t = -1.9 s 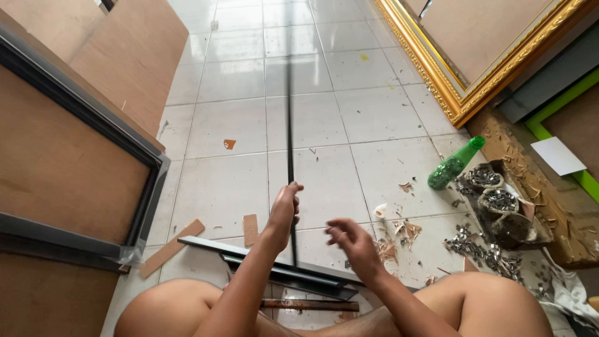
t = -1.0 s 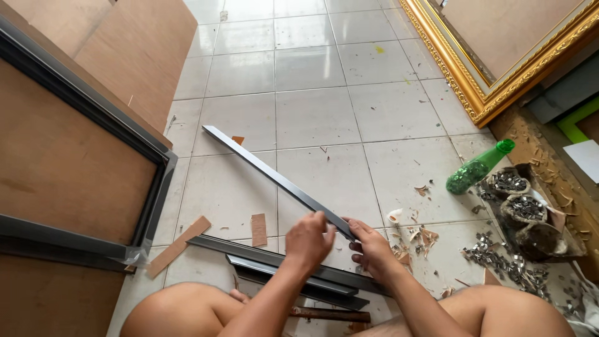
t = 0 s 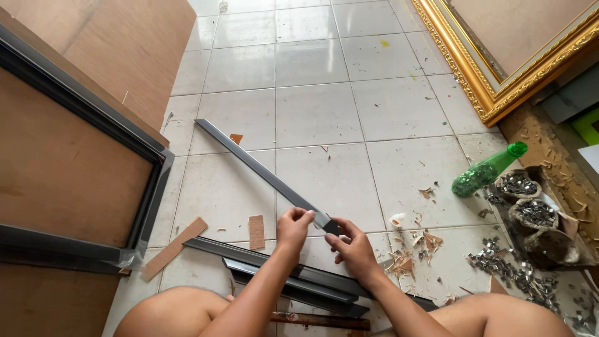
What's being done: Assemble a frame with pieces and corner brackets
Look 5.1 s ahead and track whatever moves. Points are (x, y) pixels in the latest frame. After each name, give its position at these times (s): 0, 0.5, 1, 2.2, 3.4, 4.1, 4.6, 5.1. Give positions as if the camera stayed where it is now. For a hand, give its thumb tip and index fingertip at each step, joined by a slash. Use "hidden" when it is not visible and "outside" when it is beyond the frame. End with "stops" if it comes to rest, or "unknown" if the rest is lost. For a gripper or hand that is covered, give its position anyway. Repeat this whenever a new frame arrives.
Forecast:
short black mitred frame strip: (292, 281) (292, 281) (296, 287) (304, 210) (313, 198) (315, 195) (312, 196) (309, 197)
left hand: (312, 213)/(309, 218) (320, 226)/(319, 219) (299, 239)/(301, 234) (333, 234)/(324, 231) (320, 218)/(315, 209) (316, 213)/(319, 203) (298, 202)/(321, 210) (290, 199)/(316, 200)
right hand: (326, 237)/(329, 220) (332, 240)/(333, 221) (321, 289)/(323, 284) (335, 246)/(325, 234) (327, 268)/(341, 256) (333, 268)/(339, 253) (326, 267)/(336, 251) (327, 265)/(333, 247)

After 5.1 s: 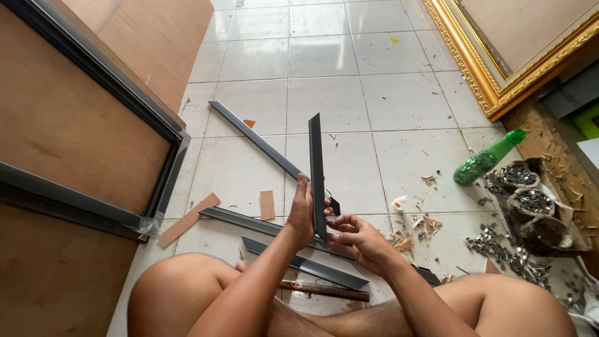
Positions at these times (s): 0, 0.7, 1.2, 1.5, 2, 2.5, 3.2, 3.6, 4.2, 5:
short black mitred frame strip: (317, 176) (320, 175) (326, 181) (319, 182) (322, 185) (369, 156) (370, 169) (375, 169) stops
left hand: (300, 175)/(325, 178) (302, 176)/(324, 177) (310, 179)/(328, 182) (304, 177)/(325, 180) (310, 178)/(335, 187) (340, 200)/(342, 189) (345, 216)/(346, 205) (345, 216)/(347, 207) stops
right hand: (332, 237)/(339, 222) (333, 242)/(343, 228) (343, 231)/(346, 218) (329, 234)/(332, 220) (341, 216)/(346, 211) (357, 194)/(357, 198) (356, 203)/(365, 208) (359, 204)/(358, 221) stops

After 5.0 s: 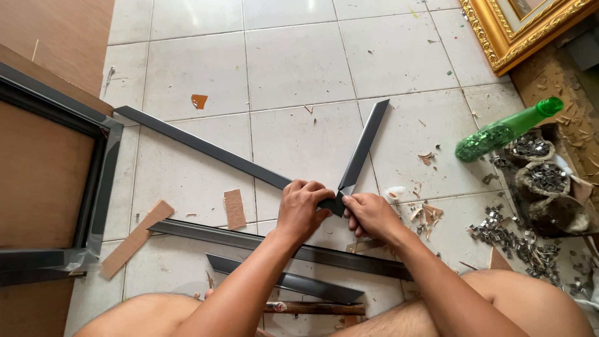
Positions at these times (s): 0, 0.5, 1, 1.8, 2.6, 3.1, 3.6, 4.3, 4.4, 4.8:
long black mitred frame strip: (227, 157) (227, 158) (228, 159) (225, 160) (225, 160) (226, 159) (216, 165) (222, 158) (225, 159) (228, 160)
short black mitred frame strip: (361, 153) (361, 154) (360, 155) (358, 154) (358, 157) (358, 155) (380, 161) (380, 155) (362, 153) (357, 153)
left hand: (329, 214)/(333, 198) (329, 213)/(331, 200) (326, 213)/(341, 195) (328, 212)/(344, 209) (328, 212)/(348, 199) (328, 212)/(343, 207) (335, 208)/(338, 207) (317, 211)/(320, 197) (320, 210)/(325, 196) (327, 212)/(330, 197)
right hand: (345, 200)/(346, 219) (343, 200)/(344, 220) (337, 203)/(340, 225) (340, 222)/(339, 227) (338, 212)/(337, 219) (339, 215)/(338, 219) (389, 210)/(428, 182) (354, 205)/(342, 195) (353, 206)/(338, 198) (347, 203)/(353, 201)

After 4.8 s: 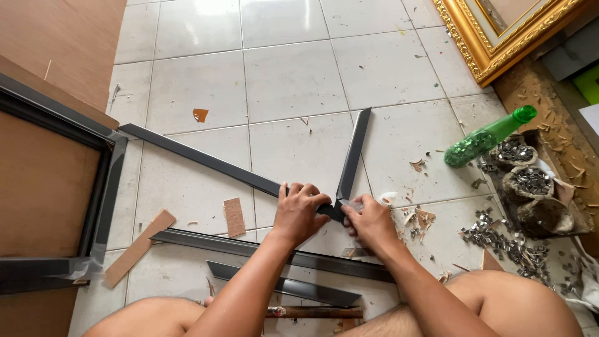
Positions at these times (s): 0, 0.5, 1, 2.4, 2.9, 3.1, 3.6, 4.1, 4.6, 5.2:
left hand: (325, 218)/(328, 204) (326, 220)/(331, 208) (328, 220)/(330, 208) (328, 221)/(329, 207) (328, 221)/(330, 207) (328, 220)/(330, 207) (329, 220)/(330, 206) (327, 219)/(344, 203) (326, 215)/(347, 205) (330, 216)/(341, 218)
right hand: (344, 209)/(350, 208) (343, 204)/(343, 225) (343, 202)/(343, 224) (348, 199)/(352, 217) (344, 206)/(343, 221) (343, 205)/(343, 218) (343, 203)/(344, 219) (342, 213)/(342, 225) (354, 213)/(357, 219) (391, 217)/(409, 207)

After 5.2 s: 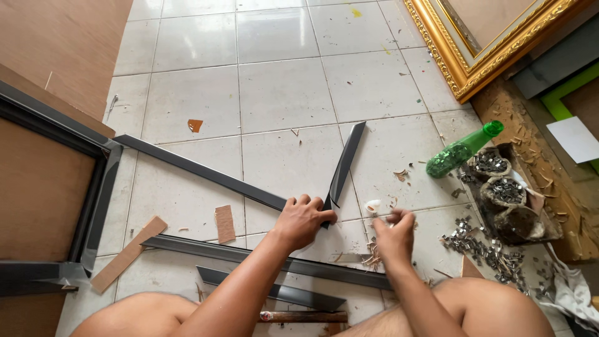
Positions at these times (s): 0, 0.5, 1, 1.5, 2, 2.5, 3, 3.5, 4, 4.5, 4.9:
small white glue bottle: (373, 207) (343, 238) (341, 238) (341, 239) (341, 240) (340, 239) (340, 238) (372, 212) (374, 197) stops
right hand: (376, 224)/(393, 215) (342, 247)/(340, 240) (343, 247)/(349, 248) (340, 245)/(348, 247) (338, 245)/(347, 248) (337, 245)/(349, 247) (337, 245)/(349, 247) (366, 219)/(369, 210) (372, 208)/(384, 192) (332, 232)/(338, 232) (339, 238)/(334, 232)

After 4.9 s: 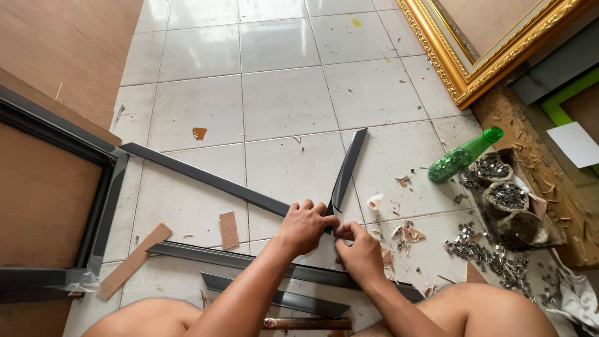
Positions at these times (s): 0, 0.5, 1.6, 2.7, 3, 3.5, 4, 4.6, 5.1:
left hand: (318, 227)/(335, 227) (325, 233)/(331, 229) (319, 233)/(321, 210) (321, 242)/(318, 208) (322, 243)/(318, 206) (316, 254)/(316, 211) (310, 229)/(317, 215) (314, 229)/(319, 213) (294, 213)/(270, 215)
right hand: (341, 244)/(336, 238) (353, 223)/(355, 220) (355, 216)/(344, 225) (354, 210)/(348, 215) (351, 211)/(344, 216) (350, 211)/(342, 216) (345, 216)/(341, 216) (345, 203)/(340, 211) (335, 217)/(333, 217)

